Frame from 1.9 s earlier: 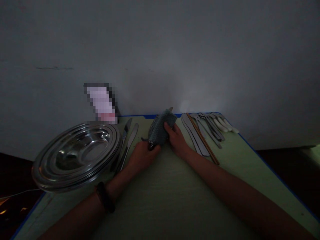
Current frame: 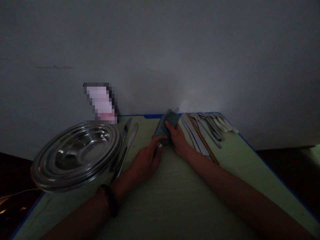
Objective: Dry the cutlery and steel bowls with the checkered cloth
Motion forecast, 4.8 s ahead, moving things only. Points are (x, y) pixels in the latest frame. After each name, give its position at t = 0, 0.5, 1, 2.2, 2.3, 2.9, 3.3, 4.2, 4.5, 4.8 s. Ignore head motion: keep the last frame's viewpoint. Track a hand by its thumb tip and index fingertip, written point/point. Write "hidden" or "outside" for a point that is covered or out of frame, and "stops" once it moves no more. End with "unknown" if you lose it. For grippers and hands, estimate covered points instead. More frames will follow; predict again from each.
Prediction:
grey-green checkered cloth: (166, 127) (163, 127) (162, 128) (162, 129) (162, 129) (162, 129) (162, 129) (162, 129) (166, 126) (180, 88)
steel table knife: (165, 135) (163, 136) (164, 136) (164, 136) (164, 136) (164, 136) (164, 136) (164, 136) (166, 136) (160, 113)
left hand: (162, 149)/(165, 140) (162, 150)/(167, 144) (162, 151)/(167, 149) (164, 153)/(168, 149) (163, 154)/(168, 149) (162, 154)/(166, 151) (163, 154)/(166, 155) (162, 155)/(166, 155) (158, 150)/(163, 151) (152, 130)/(149, 128)
right hand: (166, 122)/(167, 119) (163, 124)/(165, 121) (163, 123)/(163, 122) (168, 120)/(164, 122) (168, 120)/(163, 121) (167, 121)/(162, 122) (167, 121)/(162, 122) (167, 120)/(162, 123) (176, 115)/(170, 117) (193, 78)/(187, 77)

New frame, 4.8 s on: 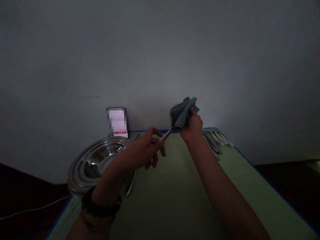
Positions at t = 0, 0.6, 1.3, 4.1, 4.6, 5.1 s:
grey-green checkered cloth: (182, 112) (158, 123) (163, 122) (162, 118) stops
steel table knife: (170, 131) (159, 127) (166, 125) (166, 121) (165, 124) (164, 125)
left hand: (165, 143)/(163, 142) (155, 150)/(154, 154) (162, 137)/(158, 150) (159, 132)/(159, 146) (162, 137)/(157, 150) (161, 133)/(156, 150)
right hand: (192, 106)/(187, 105) (169, 113)/(161, 116) (168, 115)/(164, 113) (165, 114)/(160, 115) (171, 114)/(161, 120) (165, 115)/(160, 118)

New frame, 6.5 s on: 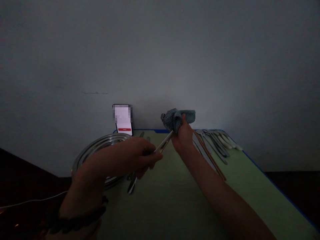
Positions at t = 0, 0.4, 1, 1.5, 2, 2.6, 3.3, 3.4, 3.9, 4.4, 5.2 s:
grey-green checkered cloth: (175, 119) (193, 114) (164, 122) (182, 115) (167, 120) (182, 119) (162, 117) (162, 117) (164, 116) (165, 115) (178, 115)
steel table knife: (167, 138) (173, 135) (166, 128) (170, 131) (167, 128) (169, 138) (163, 120) (163, 120) (168, 116) (170, 117) (180, 121)
left hand: (164, 157)/(147, 171) (155, 160)/(147, 173) (161, 146)/(157, 150) (160, 148)/(154, 154) (169, 142)/(160, 150) (168, 154)/(155, 165) (156, 131)/(152, 141) (153, 128)/(151, 137) (158, 133)/(154, 135) (164, 137)/(156, 127) (165, 146)/(162, 143)
right hand: (182, 114)/(176, 112) (198, 109)/(189, 103) (171, 117)/(161, 118) (189, 110)/(183, 108) (173, 114)/(166, 115) (188, 110)/(179, 112) (161, 116)/(159, 117) (162, 116)/(159, 120) (176, 105)/(163, 110) (177, 105)/(168, 107) (191, 104)/(182, 104)

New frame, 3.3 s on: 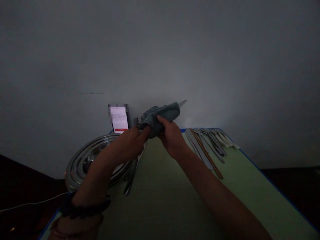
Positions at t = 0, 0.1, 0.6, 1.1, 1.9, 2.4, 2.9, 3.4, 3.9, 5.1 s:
grey-green checkered cloth: (159, 117) (159, 117) (161, 116) (162, 115) (175, 115) (167, 117) (168, 119) (183, 114) (178, 118) (166, 119)
steel table knife: (160, 119) (160, 120) (165, 116) (167, 117) (177, 120) (170, 118) (169, 125) (171, 132) (166, 133) (164, 127)
left hand: (152, 131)/(149, 141) (150, 128)/(148, 137) (155, 133)/(151, 135) (161, 137)/(154, 126) (162, 146)/(159, 143) (164, 131)/(158, 126) (162, 133)/(157, 140) (166, 144)/(160, 160) (163, 143)/(158, 157) (161, 142)/(156, 152)
right hand: (158, 115)/(156, 117) (158, 115)/(156, 119) (173, 104)/(160, 109) (174, 104)/(166, 106) (188, 103)/(179, 103) (180, 106)/(174, 104) (179, 106)/(168, 111) (197, 101)/(184, 106) (187, 105)/(178, 107) (177, 110)/(167, 111)

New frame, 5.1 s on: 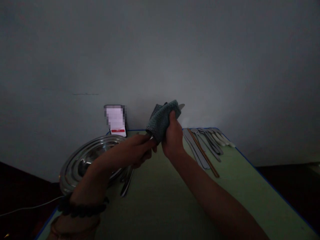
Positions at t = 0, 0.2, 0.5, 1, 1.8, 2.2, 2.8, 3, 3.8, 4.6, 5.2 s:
grey-green checkered cloth: (162, 119) (168, 117) (176, 113) (175, 113) (181, 114) (164, 121) (167, 121) (165, 120) (162, 120) (149, 127) (167, 120)
steel table knife: (160, 128) (162, 131) (164, 133) (167, 131) (169, 134) (164, 129) (168, 132) (167, 128) (164, 127) (155, 128) (158, 141)
left hand: (157, 143)/(152, 153) (156, 147)/(153, 154) (157, 152)/(155, 159) (160, 151)/(157, 162) (159, 154)/(159, 163) (162, 144)/(159, 154) (165, 152)/(162, 162) (165, 146)/(160, 156) (165, 143)/(159, 158) (154, 157)/(148, 166) (154, 160)/(145, 174)
right hand: (173, 110)/(163, 112) (180, 106)/(171, 107) (185, 103)/(180, 102) (190, 103)/(178, 99) (190, 105)/(180, 102) (173, 112)/(165, 115) (178, 109)/(169, 111) (174, 109)/(168, 110) (169, 112)/(163, 112) (160, 115)/(147, 123) (177, 108)/(165, 110)

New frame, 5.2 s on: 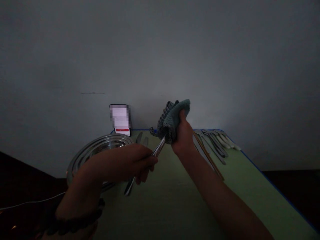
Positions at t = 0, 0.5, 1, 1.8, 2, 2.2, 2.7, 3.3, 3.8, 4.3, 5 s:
grey-green checkered cloth: (172, 120) (178, 117) (193, 123) (175, 126) (185, 123) (187, 121) (174, 125) (192, 116) (170, 121) (183, 113) (171, 121)
steel table knife: (163, 141) (167, 138) (172, 138) (163, 146) (165, 140) (166, 136) (162, 136) (169, 132) (160, 136) (163, 125) (161, 125)
left hand: (159, 159)/(150, 173) (158, 164)/(146, 181) (161, 154)/(155, 169) (166, 155)/(156, 165) (159, 157)/(148, 166) (155, 149)/(143, 160) (160, 145)/(149, 156) (156, 143)/(145, 162) (162, 140)/(152, 156) (149, 135)/(143, 152) (152, 135)/(148, 146)
right hand: (182, 108)/(171, 109) (189, 107)/(179, 109) (200, 109)/(193, 114) (186, 113)/(176, 120) (195, 111)/(186, 114) (197, 110)/(188, 114) (188, 115)/(173, 116) (200, 108)/(196, 101) (179, 114)/(173, 110) (193, 111)/(187, 99) (187, 112)/(178, 105)

